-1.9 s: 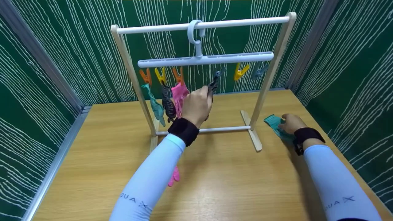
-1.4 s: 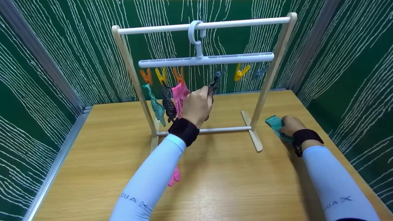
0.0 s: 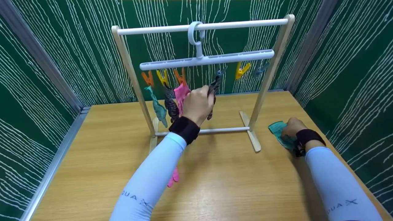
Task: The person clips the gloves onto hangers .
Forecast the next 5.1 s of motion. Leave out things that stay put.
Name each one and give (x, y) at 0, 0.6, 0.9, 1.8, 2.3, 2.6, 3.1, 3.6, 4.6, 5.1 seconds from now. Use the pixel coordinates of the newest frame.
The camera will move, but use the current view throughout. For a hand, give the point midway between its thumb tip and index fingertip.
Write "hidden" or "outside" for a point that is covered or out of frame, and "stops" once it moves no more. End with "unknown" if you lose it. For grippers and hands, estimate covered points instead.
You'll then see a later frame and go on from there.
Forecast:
teal green glove: (281, 134) (284, 137) (286, 133) (285, 120) (283, 116) (282, 114) (278, 113) (275, 115) (269, 120) (269, 122)
pale blue clip hanger: (205, 60) (205, 60) (205, 60) (205, 59) (204, 59) (203, 59) (202, 59) (200, 59) (199, 58) (196, 60)
left hand: (219, 92) (220, 92) (221, 91) (225, 83) (232, 77) (238, 74) (246, 71) (247, 65) (242, 65) (222, 58)
right hand: (292, 133) (294, 126) (294, 123) (298, 111) (291, 105) (292, 102) (287, 103) (284, 104) (278, 110) (278, 111)

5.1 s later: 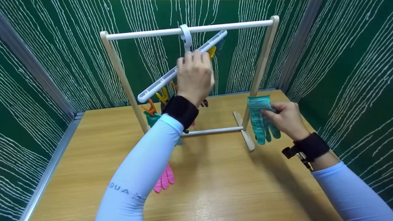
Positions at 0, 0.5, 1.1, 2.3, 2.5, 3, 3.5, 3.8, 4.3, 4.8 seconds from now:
left hand: (213, 59) (194, 63) (192, 66) (189, 63) (189, 63) (185, 63) (177, 64) stops

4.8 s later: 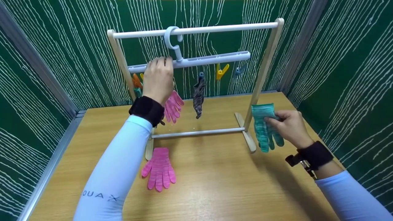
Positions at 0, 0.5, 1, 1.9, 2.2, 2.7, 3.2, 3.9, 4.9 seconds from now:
teal green glove: (265, 127) (264, 126) (260, 121) (253, 119) (253, 120) (253, 121) (251, 123) (243, 118) (231, 110)
left hand: (178, 64) (186, 62) (210, 67) (228, 77) (229, 76) (232, 74) (232, 71) (228, 71) (225, 72)
right hand: (273, 117) (272, 115) (269, 110) (262, 108) (262, 109) (261, 110) (260, 112) (252, 108) (243, 103)

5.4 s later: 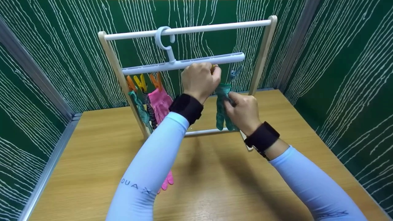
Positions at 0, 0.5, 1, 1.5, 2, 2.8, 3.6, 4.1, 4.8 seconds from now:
teal green glove: (223, 107) (221, 105) (219, 103) (219, 101) (219, 101) (218, 102) (213, 103) stops
right hand: (235, 100) (231, 98) (232, 96) (231, 94) (232, 95) (230, 94) (233, 89) (240, 79) (241, 64)

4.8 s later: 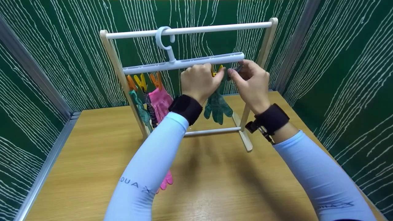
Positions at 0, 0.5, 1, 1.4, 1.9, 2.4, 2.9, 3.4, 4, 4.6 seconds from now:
pink glove: (167, 180) (167, 180) (167, 180) (167, 180) (167, 180) (167, 180) (167, 180) (167, 180) (167, 180) (159, 172)
left hand: (224, 73) (223, 75) (218, 76) (213, 79) (201, 86) (190, 100) (183, 118) (177, 130) (170, 141) (166, 150)

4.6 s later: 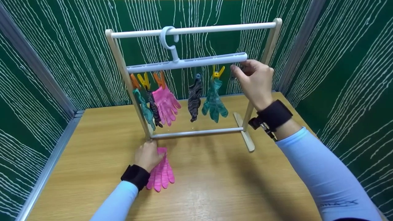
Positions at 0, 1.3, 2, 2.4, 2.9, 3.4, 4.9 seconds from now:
pink glove: (161, 169) (166, 169) (165, 167) (166, 168) (165, 167) (167, 165) (190, 147)
left hand: (169, 149) (173, 155) (175, 156) (175, 156) (176, 154) (175, 152) (198, 136)

